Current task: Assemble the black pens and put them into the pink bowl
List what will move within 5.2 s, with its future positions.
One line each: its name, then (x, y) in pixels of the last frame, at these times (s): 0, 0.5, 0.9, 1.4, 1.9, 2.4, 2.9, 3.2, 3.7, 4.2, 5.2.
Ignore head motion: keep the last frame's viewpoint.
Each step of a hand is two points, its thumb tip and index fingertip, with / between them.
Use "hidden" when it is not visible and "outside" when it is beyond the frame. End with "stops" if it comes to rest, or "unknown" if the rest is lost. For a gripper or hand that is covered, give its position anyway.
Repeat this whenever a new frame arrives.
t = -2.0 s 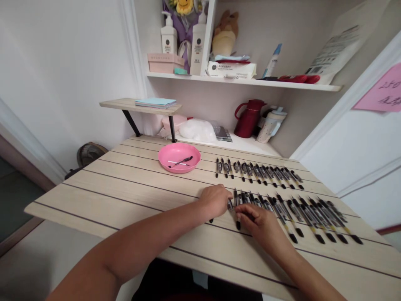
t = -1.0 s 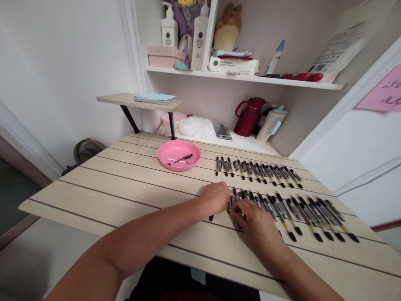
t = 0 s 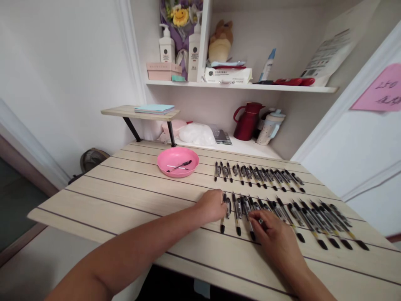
black pen: (180, 166) (183, 164) (183, 165) (239, 198) (228, 199) (234, 199) (231, 205) (234, 206) (230, 208) (204, 179) (198, 170)
clear and black pen cap: (187, 163) (187, 163) (187, 163) (245, 189) (238, 186) (244, 186) (242, 186) (245, 190) (258, 184) (242, 175) hidden
left hand: (225, 205)/(223, 200) (183, 165)/(180, 163) (183, 165)/(180, 163) (239, 206)/(235, 204) (232, 194)/(234, 200) (240, 200)/(233, 203) (237, 200)/(232, 202) (241, 202)/(233, 203) (238, 202)/(239, 200) (210, 175)/(207, 169) (203, 168)/(200, 164)
right hand: (255, 221)/(251, 221) (252, 220)/(248, 219) (252, 220)/(249, 220) (243, 183)/(237, 180) (242, 176)/(231, 173) (239, 178)/(231, 181) (240, 177)/(233, 181) (243, 177)/(238, 190) (260, 173)/(254, 178) (239, 167)/(238, 167) (207, 164)/(208, 163)

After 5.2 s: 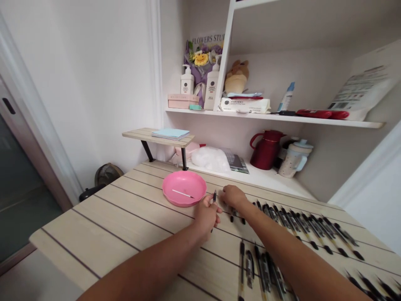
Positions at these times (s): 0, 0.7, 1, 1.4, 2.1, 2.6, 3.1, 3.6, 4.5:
black pen: (212, 205) (217, 212) (218, 213) (218, 215) (217, 217) (212, 209) (217, 197) (216, 198) (220, 205)
left hand: (218, 203)/(215, 196) (223, 208)/(222, 204) (223, 209)/(223, 205) (223, 210)/(223, 208) (223, 207)/(223, 206) (220, 201)/(219, 205) (225, 197)/(224, 199) (220, 199)/(222, 202) (219, 200)/(220, 201)
right hand: (222, 195)/(223, 194) (221, 192)/(223, 199) (222, 193)/(223, 198) (223, 194)/(224, 200) (222, 194)/(222, 198) (232, 192)/(234, 193) (232, 208)/(228, 207) (233, 208)/(230, 209) (224, 221)/(224, 222)

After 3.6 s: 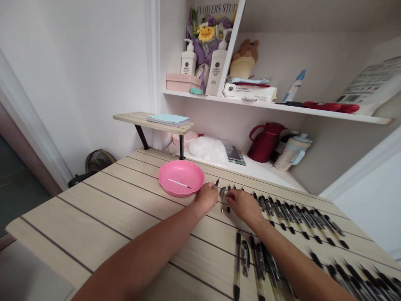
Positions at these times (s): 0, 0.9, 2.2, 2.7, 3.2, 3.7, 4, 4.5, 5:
black pen: (214, 189) (217, 196) (218, 204) (218, 204) (218, 204) (219, 204) (222, 195) stops
left hand: (218, 189)/(220, 192) (216, 190)/(217, 191) (220, 191)/(219, 190) (219, 193)/(217, 190) (220, 194)/(219, 193) (221, 194)/(220, 194) (218, 192)/(217, 192) (221, 222)/(222, 204) (224, 207)/(221, 200)
right hand: (230, 198)/(227, 200) (221, 211)/(221, 212) (228, 198)/(226, 198) (223, 198)/(222, 196) (229, 199)/(224, 196) (246, 201)/(242, 202) (270, 223)/(263, 223) unknown

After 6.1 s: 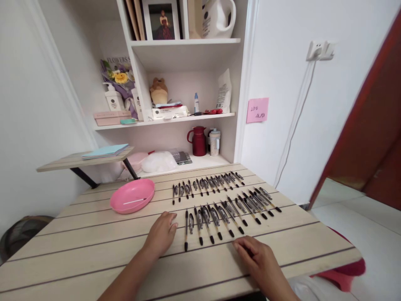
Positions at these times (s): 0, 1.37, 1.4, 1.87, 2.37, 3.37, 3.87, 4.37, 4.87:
black pen: (268, 200) (206, 204) (205, 204) (188, 218) (198, 229) (203, 231) stops
left hand: (175, 225)/(178, 219) (208, 199)/(211, 200) (207, 198)/(210, 201) (193, 211)/(195, 209) (197, 220)/(204, 220) (197, 226)/(207, 224) stops
right hand: (238, 246)/(233, 253) (219, 216)/(220, 221) (218, 216)/(218, 220) (270, 194)/(274, 190) unknown

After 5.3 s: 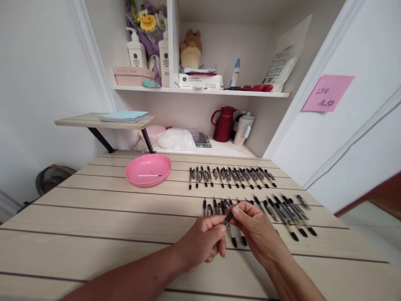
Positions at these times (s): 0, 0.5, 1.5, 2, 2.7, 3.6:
black pen: (224, 224) (226, 222) (222, 215) (216, 210) (215, 213) (217, 217)
clear and black pen cap: (303, 201) (303, 201) (262, 191) (233, 184) (224, 200) (225, 202)
left hand: (226, 225)/(236, 223) (226, 223)/(234, 223) (223, 217)/(227, 216) (218, 213)/(224, 212) (218, 215)/(224, 222) (218, 215)/(225, 223)
right hand: (236, 209)/(235, 212) (236, 208)/(229, 204) unknown

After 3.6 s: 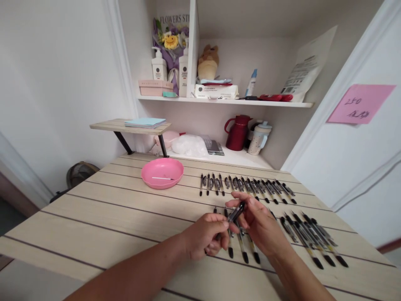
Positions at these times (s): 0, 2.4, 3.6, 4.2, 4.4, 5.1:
black pen: (228, 224) (168, 171) (167, 175) stops
clear and black pen cap: (237, 212) hidden (170, 170) stops
black pen: (325, 239) (325, 239) (325, 239) (324, 234) (327, 223) (225, 222)
left hand: (229, 224)/(236, 233) (181, 168)/(183, 166) (209, 200)/(212, 202) (210, 202)/(212, 204) (214, 202)/(215, 203) (228, 222)/(229, 232)
right hand: (248, 199)/(234, 196) (340, 233)/(340, 240) (347, 237)/(343, 233) (338, 246)/(339, 252) (334, 239)/(334, 245) (245, 197)/(244, 194)

